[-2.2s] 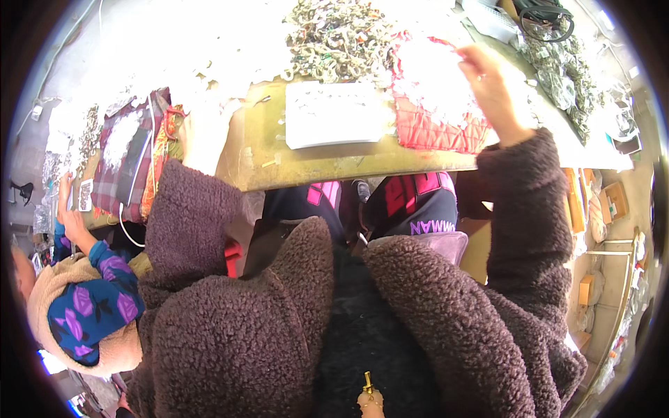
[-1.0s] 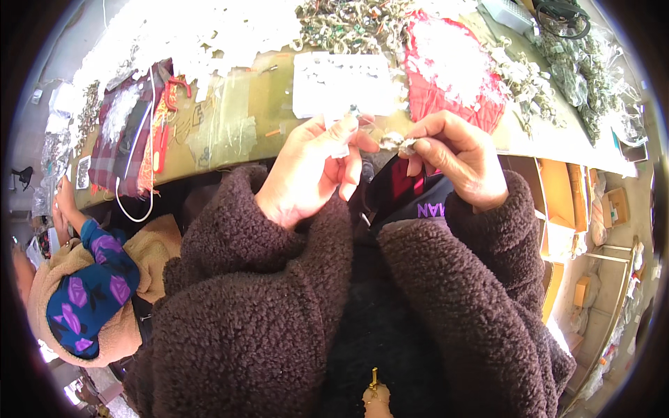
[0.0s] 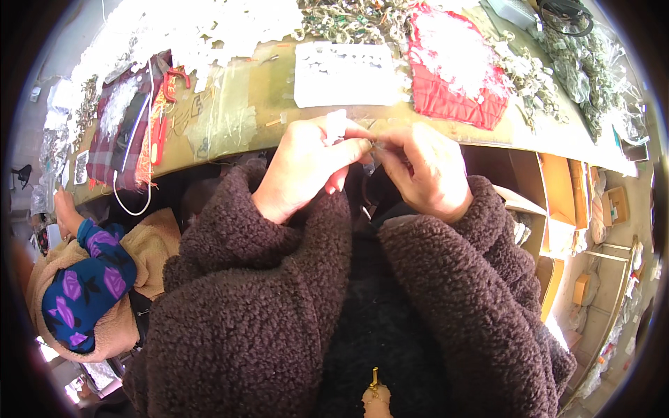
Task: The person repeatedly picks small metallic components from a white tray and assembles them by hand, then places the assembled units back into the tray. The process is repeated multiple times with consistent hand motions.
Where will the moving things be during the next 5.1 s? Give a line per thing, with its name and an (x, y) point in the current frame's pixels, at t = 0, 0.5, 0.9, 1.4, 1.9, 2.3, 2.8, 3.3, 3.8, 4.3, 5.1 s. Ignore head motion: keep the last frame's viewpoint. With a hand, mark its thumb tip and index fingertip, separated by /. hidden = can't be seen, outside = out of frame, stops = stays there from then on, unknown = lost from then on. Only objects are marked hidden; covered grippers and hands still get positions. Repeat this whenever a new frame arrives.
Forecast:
white hinged plastic casing: (334, 124) (336, 128) (331, 125) (344, 134) (346, 138) (335, 124) (338, 130) (344, 132) (341, 127) (351, 141) (325, 124)
small circuit board with wire coil: (373, 146) (368, 150) (374, 141) (372, 142) (369, 158) (363, 146) (364, 148) (368, 147) (365, 153) (355, 158) (339, 166)
left hand: (363, 144)/(371, 140) (359, 143)/(363, 144) (360, 138)/(370, 137) (373, 153)/(380, 131) (367, 164)/(372, 143) (348, 139)/(362, 126) (351, 150)/(359, 134) (355, 150)/(365, 136) (350, 138)/(369, 125) (353, 160)/(373, 139) (319, 128)/(344, 116)
right hand: (388, 152)/(379, 133) (383, 161)/(379, 140) (389, 149)/(387, 134) (390, 141)/(386, 145) (384, 161)/(377, 158) (372, 156)/(376, 148) (368, 159)/(372, 154) (377, 154)/(378, 152) (375, 151)/(375, 140) (361, 157)/(359, 126) (388, 63)/(388, 55)

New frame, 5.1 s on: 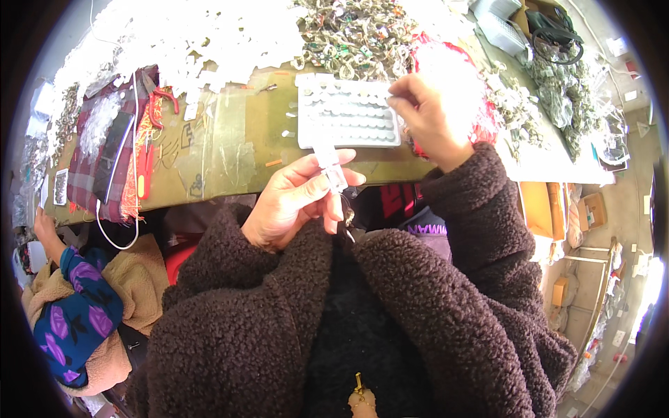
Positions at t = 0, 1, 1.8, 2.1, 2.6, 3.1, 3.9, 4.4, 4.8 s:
white hinged plastic casing: (331, 168) (333, 169) (332, 168) (332, 165) (341, 172) (349, 184) (346, 174) (337, 167) (351, 201)
small circuit board with wire coil: (346, 212) (345, 214) (338, 215) (336, 213) (349, 216) (349, 234) (351, 218) hidden hidden
silver button cell battery: hidden hidden hidden (361, 141) (340, 172) hidden hidden hidden hidden
left hand: (327, 174)/(350, 159) (325, 171)/(346, 160) (319, 167)/(341, 160) (317, 164)/(337, 158) (330, 171)/(345, 169) (340, 192)/(351, 189) (334, 176)/(350, 173) (323, 176)/(340, 178) (343, 205)/(352, 198)
right hand: (391, 101)/(392, 92) (395, 113)/(390, 102) (382, 106)/(386, 104) (368, 152)/(369, 138) (355, 176)/(353, 164) (360, 183)/(364, 178) (364, 171)/(370, 161) (345, 207)/(344, 178) (357, 193)/(353, 173)

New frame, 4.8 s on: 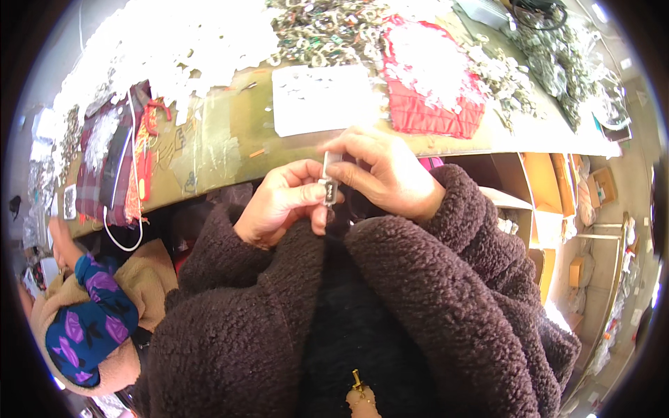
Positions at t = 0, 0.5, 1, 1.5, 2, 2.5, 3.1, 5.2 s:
white hinged plastic casing: (330, 181) (323, 187) (340, 177) (344, 181) (342, 182) (346, 186) (350, 185) hidden
left hand: (323, 186)/(334, 179) (321, 178)/(334, 180) (343, 191)/(347, 164) (345, 189)/(352, 174) (332, 177)/(350, 171) (336, 177)/(350, 176) (340, 181)/(358, 181) (227, 75)/(227, 68)
right hand: (335, 172)/(328, 153) (350, 220)/(336, 181) (361, 204)/(356, 175) (357, 211)/(359, 176) (361, 194)/(357, 176) (383, 167)/(378, 149) (366, 179)/(362, 173) (376, 56)/(375, 51)

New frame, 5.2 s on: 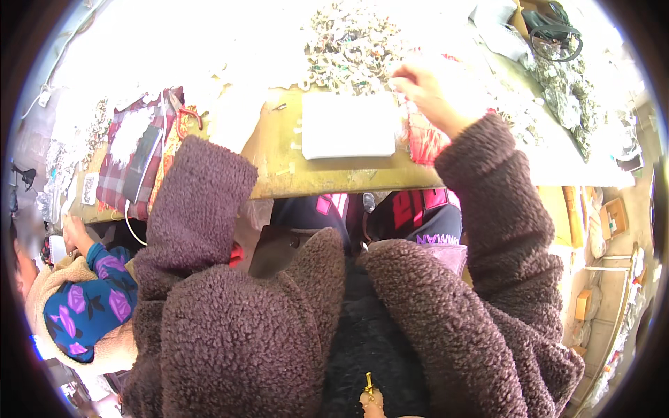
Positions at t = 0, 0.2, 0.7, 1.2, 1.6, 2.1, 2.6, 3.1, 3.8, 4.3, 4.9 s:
white hinged plastic casing: hidden hidden hidden hidden hidden hidden hidden (319, 162) (331, 193) (316, 178) (329, 178)
small circuit board with wire coil: hidden hidden (403, 63) (434, 105) (397, 130) (348, 148) (344, 156) (348, 167) (359, 183) (352, 191) (362, 179)
left hand: (258, 93)/(258, 85) (259, 88)/(252, 82) (275, 95)/(270, 86) (272, 94)/(267, 86) (270, 100)/(266, 92) (253, 102)/(264, 100) (241, 128)/(242, 121) (307, 148)/(318, 146) (334, 183)/(349, 174) (343, 190)/(351, 184) (332, 170)/(347, 154)
right hand: (397, 87)/(397, 83) (368, 86)/(371, 79) (410, 50)/(413, 55) (427, 83)/(417, 73) (395, 108)/(390, 105) (365, 144)/(350, 135) (363, 155)/(346, 143) (357, 171)/(354, 161) (362, 196)/(355, 171) (358, 200)/(340, 177) (369, 184)/(368, 170)

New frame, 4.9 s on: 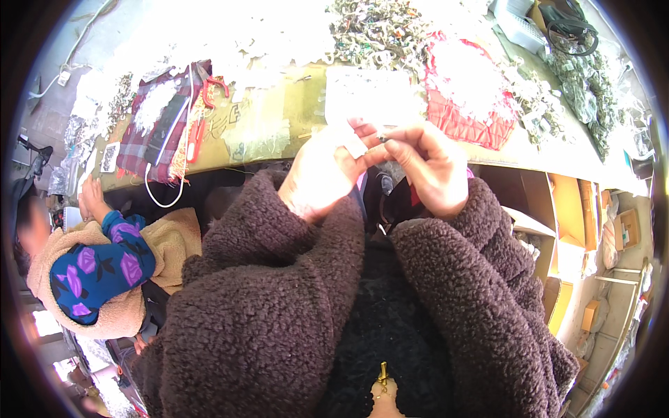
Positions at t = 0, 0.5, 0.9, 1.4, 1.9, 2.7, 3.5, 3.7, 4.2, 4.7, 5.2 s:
white hinged plastic casing: (350, 141) (367, 134) (366, 138) (361, 139) (361, 135) (334, 134) (314, 133) (311, 130) (310, 125) stops
small circuit board with wire coil: (383, 139) (379, 141) (382, 147) (372, 158) (379, 152) (356, 178) (344, 167) (341, 165) (334, 159) stops
left hand: (354, 132)/(369, 120) (380, 149)/(390, 130) (380, 155)/(379, 146) (375, 161)/(369, 146) (369, 139)/(378, 139) (335, 142)/(354, 129) (310, 138)/(328, 124) (307, 136)/(326, 125) stops
right hand: (389, 144)/(388, 130) (393, 141)/(388, 141) (396, 148)/(390, 153) (384, 166)/(373, 149) (386, 157)/(389, 152) (392, 124)/(390, 114) (350, 95)/(352, 92) (346, 91)/(342, 86) (344, 97)/(342, 94) (345, 97)/(346, 92) (330, 128)/(330, 118)

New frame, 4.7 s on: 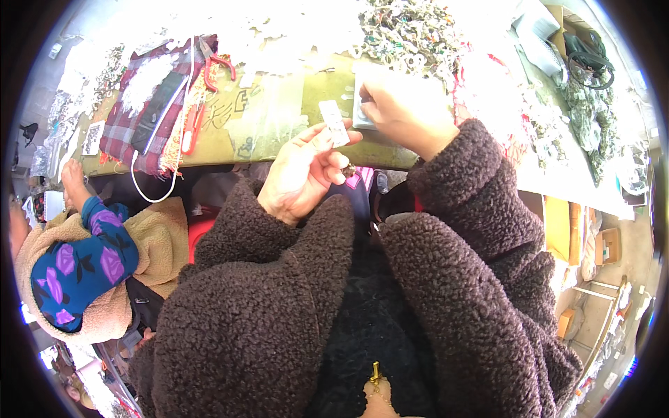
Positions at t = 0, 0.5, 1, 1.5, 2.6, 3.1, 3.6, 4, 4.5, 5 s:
white hinged plastic casing: (334, 123) (339, 123) (348, 135) (339, 128) (368, 157) (381, 166) (379, 158) (389, 199) (392, 189) (404, 198)
small circuit board with wire coil: (348, 170) (355, 171) (361, 179) (350, 179) (374, 196) (382, 203) (385, 194) (379, 224) hidden hidden
silver button cell battery: hidden (344, 134) (350, 147) hidden hidden hidden hidden hidden hidden hidden
left hand: (329, 132)/(345, 124) (331, 133)/(346, 125) (339, 143)/(352, 137) (331, 138)/(349, 130) (360, 167)/(372, 166) (370, 176)/(379, 172) (374, 173)/(383, 164) (381, 209)/(387, 198) (382, 179)/(392, 180) (398, 191)/(404, 192)
right hand: (372, 98)/(373, 92) (361, 134)/(363, 122) (358, 151)/(355, 139) (365, 92)/(369, 86) (374, 171)/(376, 162) (384, 181)/(380, 168) (390, 172)/(383, 152) (397, 198)/(393, 190) (405, 205)/(406, 180) (419, 202)/(417, 181)

